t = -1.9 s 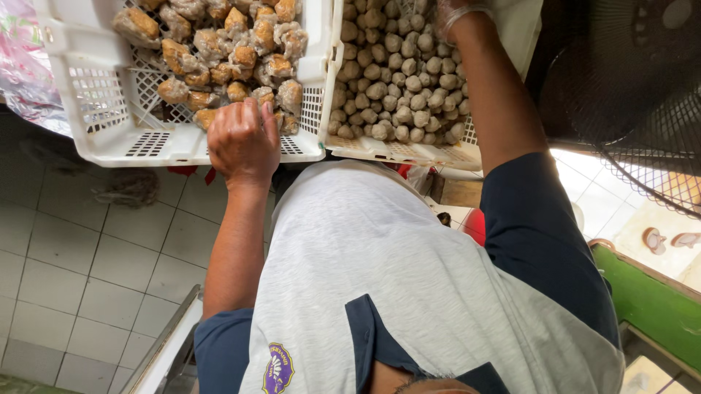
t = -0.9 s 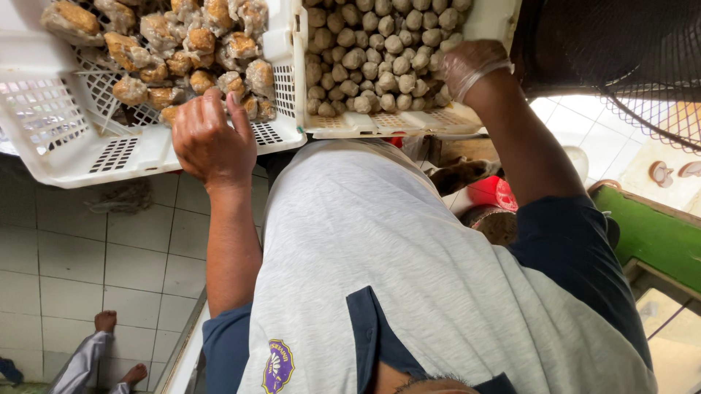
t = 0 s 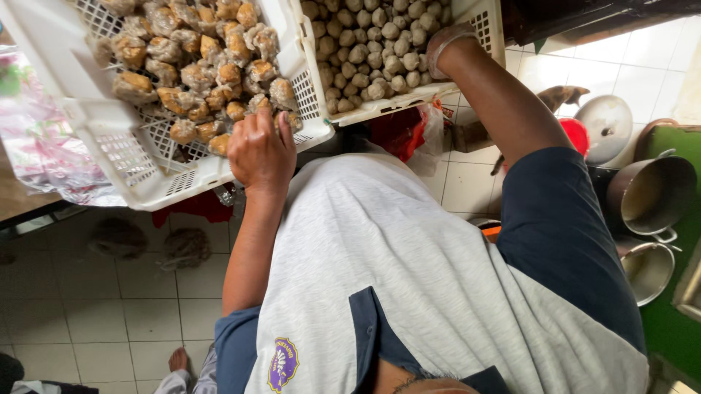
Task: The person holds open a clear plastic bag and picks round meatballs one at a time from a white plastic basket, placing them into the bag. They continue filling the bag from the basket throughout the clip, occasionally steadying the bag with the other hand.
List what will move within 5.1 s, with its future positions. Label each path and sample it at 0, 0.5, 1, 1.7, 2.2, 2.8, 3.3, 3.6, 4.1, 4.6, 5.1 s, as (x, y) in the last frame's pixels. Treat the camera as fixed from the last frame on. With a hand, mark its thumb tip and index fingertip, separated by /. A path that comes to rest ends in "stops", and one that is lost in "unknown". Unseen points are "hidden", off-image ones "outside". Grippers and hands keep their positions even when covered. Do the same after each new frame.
clear plastic bag with red print: hidden hidden hidden (49, 160) (25, 159) (78, 165) (108, 184) (119, 204) (330, 133) (316, 163) (372, 164)
left hand: (284, 115)/(269, 119) (275, 115)/(260, 124) (231, 146)/(227, 143) (13, 179)/(37, 186) outside (171, 176)/(166, 178) (163, 219)/(158, 217) (90, 170)/(70, 161) (66, 196)/(57, 188) (240, 153)/(255, 144) (263, 109)/(265, 77)
right hand: (446, 66)/(452, 67) (385, 28)/(391, 16) (346, 93)/(339, 68) (323, 74)/(322, 61) (324, 78)/(324, 69) (297, 81)/(304, 61) (169, 175)/(147, 151) (215, 190)/(181, 168) (395, 107)/(408, 105) (367, 170)/(376, 154) (464, 118)/(470, 114)

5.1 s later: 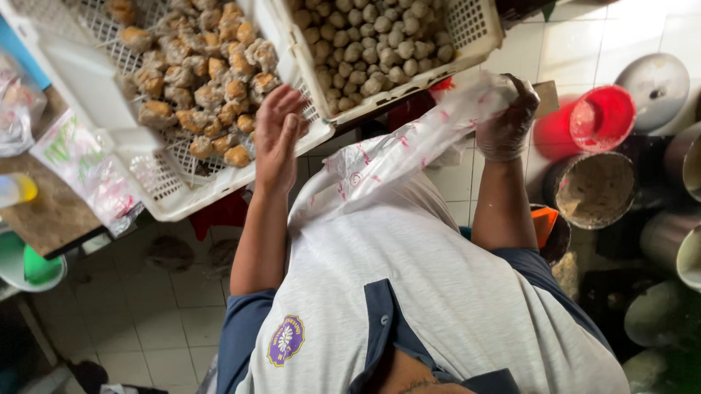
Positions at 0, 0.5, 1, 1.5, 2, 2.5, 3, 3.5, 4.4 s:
clear plastic bag with red print: (400, 153) (404, 157) (423, 143) (421, 192) (414, 79) (395, 126) (418, 199) (389, 133) (169, 122)
left hand: (291, 110)/(288, 83) (377, 131)/(389, 112) (353, 105)/(339, 63) (354, 137)/(362, 105) (376, 150)/(395, 113) (328, 133)/(341, 123) (384, 145)/(397, 145) (379, 178)/(362, 109) (183, 131)/(198, 125)
right hand: (488, 92)/(494, 86) (436, 162)/(445, 140) (520, 136)/(524, 119) (518, 85)/(539, 69) (503, 44)/(496, 31) (467, 115)/(480, 96) (461, 191)/(515, 167) (395, 131)/(409, 106) (168, 76)/(179, 71)

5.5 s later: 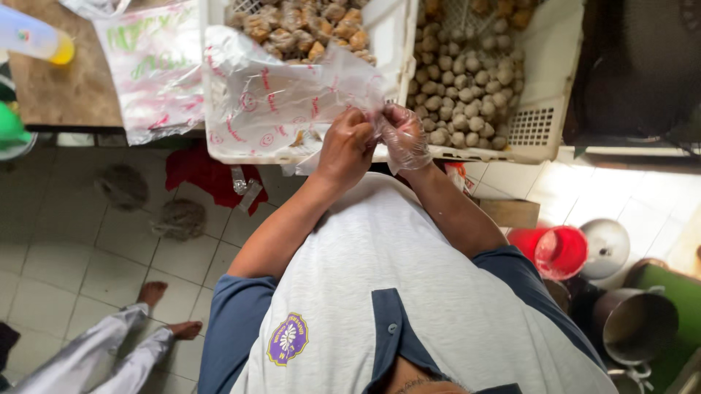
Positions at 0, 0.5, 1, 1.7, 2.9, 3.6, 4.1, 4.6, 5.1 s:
clear plastic bag with red print: (290, 107) (300, 121) (339, 112) (351, 109) (318, 101) (325, 97) (320, 95) (317, 97) (333, 103)
left hand: (376, 137)/(369, 140) (371, 141)/(356, 138) (333, 121)/(343, 133) (310, 84)/(316, 84) (323, 105)/(311, 81) (345, 111)/(339, 97) (329, 95)/(327, 81) (330, 103)/(333, 87) (371, 135)/(380, 124)
right hand: (376, 115)/(372, 118) (369, 121)/(369, 125) (393, 65)/(393, 71) (367, 63)/(368, 41) (356, 144)/(359, 130) (371, 130)/(368, 121) (362, 130)/(347, 107) (356, 143)/(342, 98) (391, 179)/(383, 148)

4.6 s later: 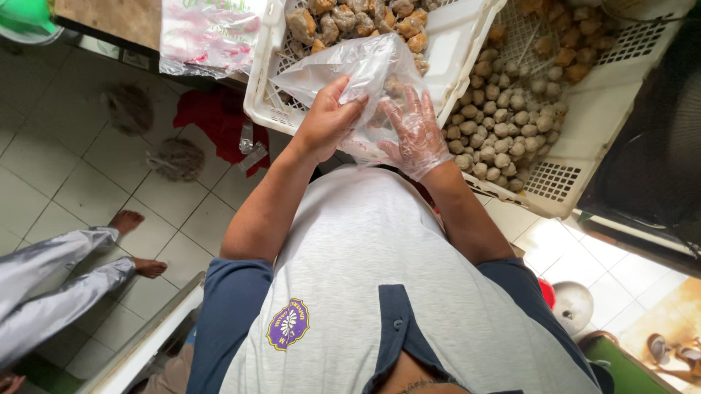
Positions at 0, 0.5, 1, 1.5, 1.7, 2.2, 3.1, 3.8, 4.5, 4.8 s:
clear plastic bag with red print: (356, 88) (370, 100) (385, 86) (372, 78) (358, 91) (373, 92) (368, 96) (374, 96) (372, 93) (368, 91)
left hand: (366, 98)/(375, 83) (397, 144)/(410, 135) (407, 132)/(406, 106) (400, 127)/(405, 104) (366, 102)/(371, 82) (391, 125)/(389, 112) (369, 118)/(379, 121) (388, 112)/(397, 114) (380, 107)/(393, 115) (371, 96)/(388, 89)
right hand: (377, 145)/(379, 97) (400, 191)/(403, 159) (421, 182)/(427, 165) (393, 142)/(396, 136) (378, 133)/(384, 101) (460, 152)/(467, 146) (535, 172)/(543, 174) (543, 163)/(546, 165) (529, 125)/(529, 115) (466, 131)/(459, 139)

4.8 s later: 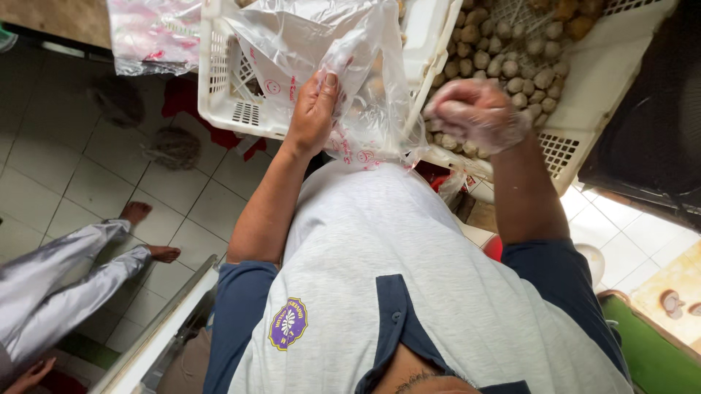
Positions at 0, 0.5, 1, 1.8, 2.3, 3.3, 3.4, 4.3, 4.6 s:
left hand: (332, 78)/(352, 67) (278, 54)/(300, 54) (283, 74)/(318, 80) (311, 86)/(331, 70) (330, 113)/(337, 72) (320, 101)/(323, 66) (319, 98)/(322, 62) (320, 111)/(322, 73) (305, 99)/(305, 61)
right hand: (442, 108)/(435, 116) (367, 139)/(365, 106) (404, 138)/(407, 120) (391, 113)/(392, 109) (394, 109)/(402, 99) (393, 113)/(400, 104) (394, 111)/(401, 102) (396, 140)/(407, 117) (404, 142)/(411, 130)

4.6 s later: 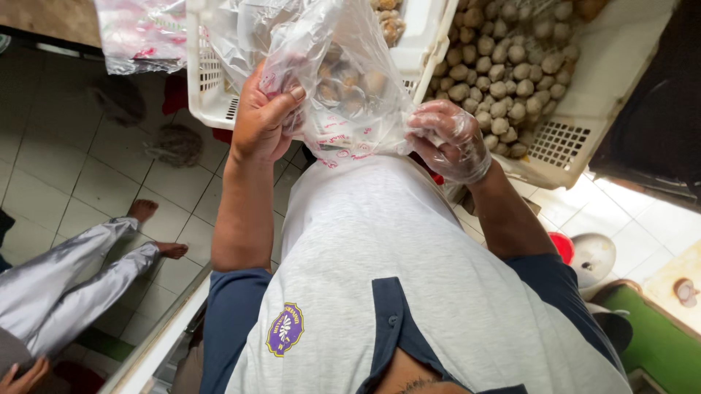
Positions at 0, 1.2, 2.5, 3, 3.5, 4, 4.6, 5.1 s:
left hand: (299, 93)/(298, 53) (302, 105)/(300, 65) (288, 95)/(303, 72) (278, 89)/(295, 66) (281, 91)/(298, 74) (295, 83)/(312, 65) (293, 91)/(317, 79) (287, 93)/(315, 81)
right hand: (404, 135)/(411, 122) (463, 68)/(461, 66) (503, 14)/outside unknown

